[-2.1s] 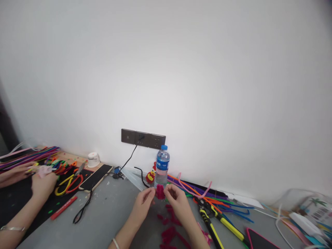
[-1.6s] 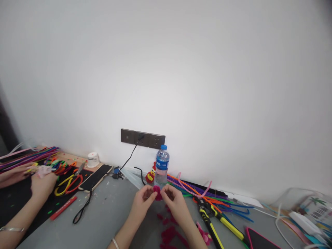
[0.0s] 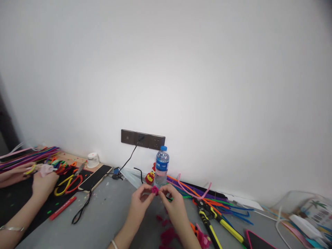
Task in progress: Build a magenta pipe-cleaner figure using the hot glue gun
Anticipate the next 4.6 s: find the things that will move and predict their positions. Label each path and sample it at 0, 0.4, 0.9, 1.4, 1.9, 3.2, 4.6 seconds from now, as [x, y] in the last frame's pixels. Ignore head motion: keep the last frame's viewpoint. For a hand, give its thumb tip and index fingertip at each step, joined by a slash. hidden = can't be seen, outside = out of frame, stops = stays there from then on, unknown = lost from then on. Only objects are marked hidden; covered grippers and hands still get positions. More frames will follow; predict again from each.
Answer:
magenta pipe-cleaner figure: [155, 190] [155, 191] [153, 188] [154, 187] [156, 189] [161, 185] [152, 191]
left hand: [155, 192]/[155, 192] [156, 193]/[155, 193] [154, 191]/[153, 189] [154, 190]/[153, 188] [154, 189]/[154, 186] [157, 195]/[159, 189] [158, 194]/[155, 191]
right hand: [159, 190]/[159, 194] [159, 191]/[159, 195] [158, 191]/[159, 194] [157, 192]/[157, 190] [158, 192]/[159, 192] [163, 188]/[165, 189] [159, 190]/[161, 195]

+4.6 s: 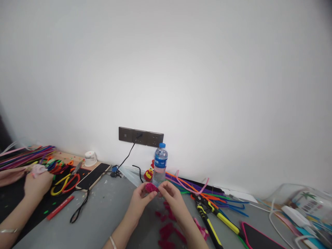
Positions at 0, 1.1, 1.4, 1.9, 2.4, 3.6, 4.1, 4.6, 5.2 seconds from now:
magenta pipe-cleaner figure: [151, 188] [150, 189] [150, 188] [149, 188] [151, 190] [153, 189] [155, 191] [156, 194] [155, 188]
left hand: [157, 191]/[154, 188] [158, 191]/[151, 194] [158, 190]/[152, 193] [158, 191]/[151, 194] [159, 193]/[152, 196] [159, 193]/[155, 193] [157, 195]/[155, 193] [156, 196]/[155, 195] [157, 191]/[157, 189]
right hand: [158, 187]/[160, 192] [157, 190]/[157, 195] [158, 188]/[158, 192] [156, 191]/[155, 193] [158, 191]/[158, 196] [160, 187]/[163, 190] [157, 195]/[159, 195] [158, 197]/[159, 199] [171, 180]/[172, 188]

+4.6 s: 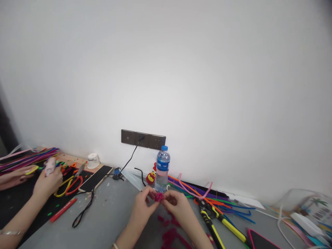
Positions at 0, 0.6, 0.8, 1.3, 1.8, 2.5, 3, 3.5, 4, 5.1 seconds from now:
magenta pipe-cleaner figure: [159, 197] [158, 191] [155, 187] [152, 185] [156, 189] [162, 194] [162, 194] [161, 194] [159, 193] [157, 193]
left hand: [159, 200]/[158, 198] [160, 195]/[160, 193] [157, 191]/[157, 189] [153, 186]/[151, 186] [153, 187]/[156, 186] [162, 198]/[161, 192] [161, 196]/[159, 194] [159, 196]/[158, 194] [159, 195]/[157, 194] [158, 193]/[158, 191]
right hand: [161, 200]/[162, 203] [174, 183]/[175, 191] [184, 180]/[183, 189] [167, 187]/[170, 197] [161, 194]/[160, 186] [165, 193]/[164, 190] [165, 193]/[164, 193] [165, 194]/[163, 193] [165, 194]/[162, 190] [163, 195]/[162, 198]

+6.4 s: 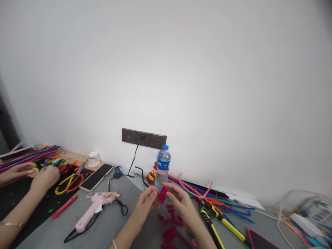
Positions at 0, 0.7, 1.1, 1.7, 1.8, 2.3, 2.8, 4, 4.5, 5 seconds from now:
magenta pipe-cleaner figure: [162, 194] [163, 198] [164, 200] [160, 197] [163, 200] [166, 203] [172, 212] [162, 196] [160, 191] [158, 187]
pink hot glue gun: [96, 204] [96, 204] [96, 204] [96, 204] [96, 204] [104, 204] [98, 202] [177, 171] [142, 159] [174, 183]
left hand: [159, 192]/[159, 197] [162, 197]/[159, 199] [163, 204]/[164, 200] [163, 202]/[160, 195] [164, 205]/[162, 199] [169, 210]/[167, 205] [175, 220]/[172, 214] [166, 201]/[165, 200] unknown
right hand: [166, 192]/[162, 184] [166, 194]/[162, 186] [165, 195]/[163, 184] [88, 241]/[90, 221] outside/[72, 229] [82, 239]/[86, 224] [81, 244]/[89, 226] [178, 191]/[174, 179] [145, 186]/[143, 173] [164, 196]/[161, 205]

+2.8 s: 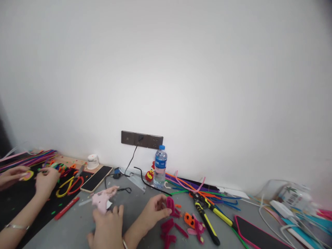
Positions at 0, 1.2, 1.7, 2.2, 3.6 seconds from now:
magenta pipe-cleaner figure: [170, 205] [160, 191] [159, 187] [157, 184] [153, 180]
pink hot glue gun: [102, 201] [174, 167] [143, 158] [172, 178] [175, 189]
left hand: [173, 211]/[170, 206] [165, 195]/[163, 195] unknown
right hand: [87, 240]/[94, 223] [175, 183]/[171, 175] [147, 180]/[144, 170] [163, 189]/[161, 197] [172, 199]/[165, 198]

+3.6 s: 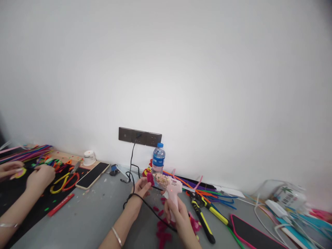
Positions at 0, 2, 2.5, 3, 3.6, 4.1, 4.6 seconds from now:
magenta pipe-cleaner figure: [150, 178] [144, 174] [151, 181] [158, 188] [156, 184] [154, 181] [154, 182]
pink hot glue gun: [172, 187] [168, 190] [176, 188] [133, 201] [75, 218] [78, 219] [78, 219]
left hand: [151, 182]/[149, 180] [146, 177]/[143, 176] unknown

